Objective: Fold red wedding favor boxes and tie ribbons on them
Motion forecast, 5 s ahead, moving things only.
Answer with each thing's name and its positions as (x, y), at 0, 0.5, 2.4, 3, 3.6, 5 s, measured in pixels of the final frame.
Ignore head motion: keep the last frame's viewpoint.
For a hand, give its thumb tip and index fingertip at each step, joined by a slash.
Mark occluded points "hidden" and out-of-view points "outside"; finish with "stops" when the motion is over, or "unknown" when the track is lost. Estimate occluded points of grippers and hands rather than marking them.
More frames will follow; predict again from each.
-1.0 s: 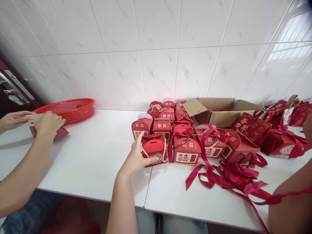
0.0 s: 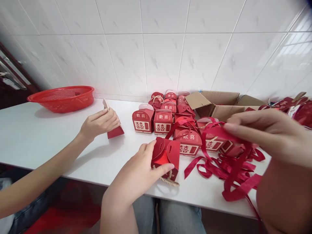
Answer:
red favor box with gold rope handle: (166, 158) (171, 161) (176, 162) (183, 168) (183, 168) (182, 166)
red satin ribbon: (239, 162) (200, 161) (217, 160) (191, 166) (189, 167) (167, 150)
left hand: (169, 161)/(161, 144) (175, 165)/(164, 148) (164, 153)/(159, 138) (172, 158)/(167, 158) (166, 151)/(164, 159) (89, 128)/(93, 127)
right hand: (213, 135)/(230, 147) (185, 148)/(201, 149) (220, 127)/(214, 130) (168, 152)/(174, 148) (164, 154)/(172, 150) (207, 149)/(208, 151)

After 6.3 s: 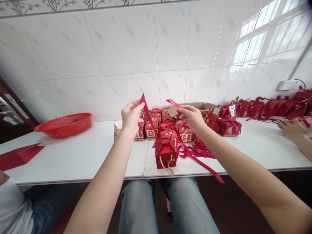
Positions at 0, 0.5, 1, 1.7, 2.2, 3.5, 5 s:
red satin ribbon: (163, 138) (164, 139) (165, 141) (167, 142) (165, 141) (165, 131) (167, 124)
left hand: (146, 104)/(142, 102) (150, 102)/(147, 100) (153, 102)/(150, 100) (153, 101)/(150, 100) (156, 98)/(152, 100) (164, 100)/(162, 99) (161, 115)/(159, 114)
right hand: (177, 110)/(180, 109) (177, 107)/(183, 102) unknown

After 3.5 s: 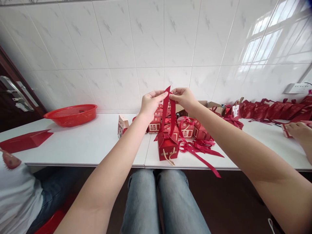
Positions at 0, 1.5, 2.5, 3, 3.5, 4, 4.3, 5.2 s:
red satin ribbon: (168, 124) (170, 117) (167, 118) (167, 120) (163, 126) (161, 120) (162, 120) (166, 119)
left hand: (169, 93)/(167, 93) (165, 108)/(163, 107) (165, 112)/(162, 111) (169, 118)/(169, 122) (164, 115)/(162, 120) (158, 123)/(158, 115) (163, 122)/(159, 115) (151, 122)/(149, 115)
right hand: (164, 94)/(170, 96) (166, 108)/(165, 111) (163, 109)/(162, 112) (167, 106)/(167, 111) (166, 122)/(165, 125) (167, 117)/(165, 121) (167, 116)/(164, 120) (186, 113)/(186, 117)

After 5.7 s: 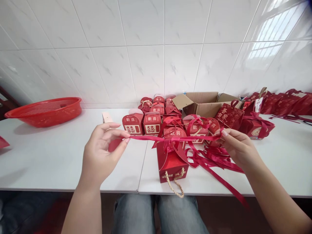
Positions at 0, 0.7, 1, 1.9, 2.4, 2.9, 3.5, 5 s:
red favor box with gold rope handle: (172, 162) (172, 162) (172, 162) (176, 167) (179, 174) stops
red satin ribbon: (172, 139) (171, 154) (172, 154) (174, 158) (183, 158) (190, 156) (186, 153) (181, 157)
left hand: (129, 139)/(118, 129) (117, 161)/(110, 157) (119, 164)/(113, 159) (159, 145)/(149, 159) (176, 156)/(177, 154) (179, 158)/(180, 162) (173, 148)/(179, 147) (179, 148)/(178, 144)
right hand: (221, 132)/(219, 136) (229, 159)/(234, 167) (232, 156)/(234, 161) (191, 147)/(197, 165) (194, 155)/(199, 161) (197, 148)/(197, 153) (194, 162)/(194, 158) (179, 153)/(176, 156)

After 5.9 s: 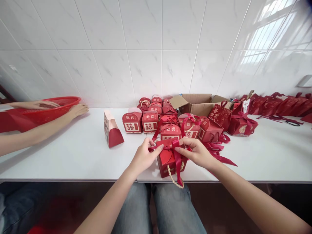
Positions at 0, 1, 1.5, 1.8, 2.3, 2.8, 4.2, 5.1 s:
red satin ribbon: (175, 146) (174, 151) (173, 146) (173, 148) (170, 148) (171, 147) (168, 148) (168, 151)
left hand: (162, 145)/(154, 148) (166, 140)/(172, 146) (167, 138)/(164, 140) (166, 143)/(162, 146) (166, 146)/(165, 143) (167, 145)/(166, 145) (164, 148)/(169, 149) (163, 148)/(166, 150)
right hand: (175, 148)/(174, 150) (173, 151)/(173, 156) (167, 146)/(172, 155) (168, 145)/(178, 142) (168, 147)/(167, 146) (171, 147)/(169, 148) (176, 150)/(172, 152) (170, 147)/(170, 147)

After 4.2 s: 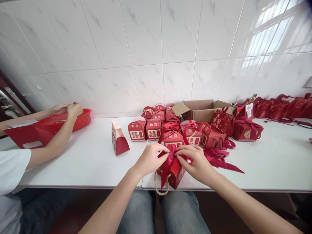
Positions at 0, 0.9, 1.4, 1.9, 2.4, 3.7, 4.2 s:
left hand: (167, 154)/(172, 155) (166, 154)/(169, 156) (165, 155)/(166, 157) (167, 154)/(172, 151) (168, 159)/(168, 156) (173, 155)/(168, 157) (173, 149)/(166, 155)
right hand: (179, 156)/(175, 158) (172, 153)/(173, 154) (177, 156)/(169, 160) (180, 157)/(170, 165) (184, 157)/(176, 153) (177, 153)/(176, 154) (170, 156)/(173, 159)

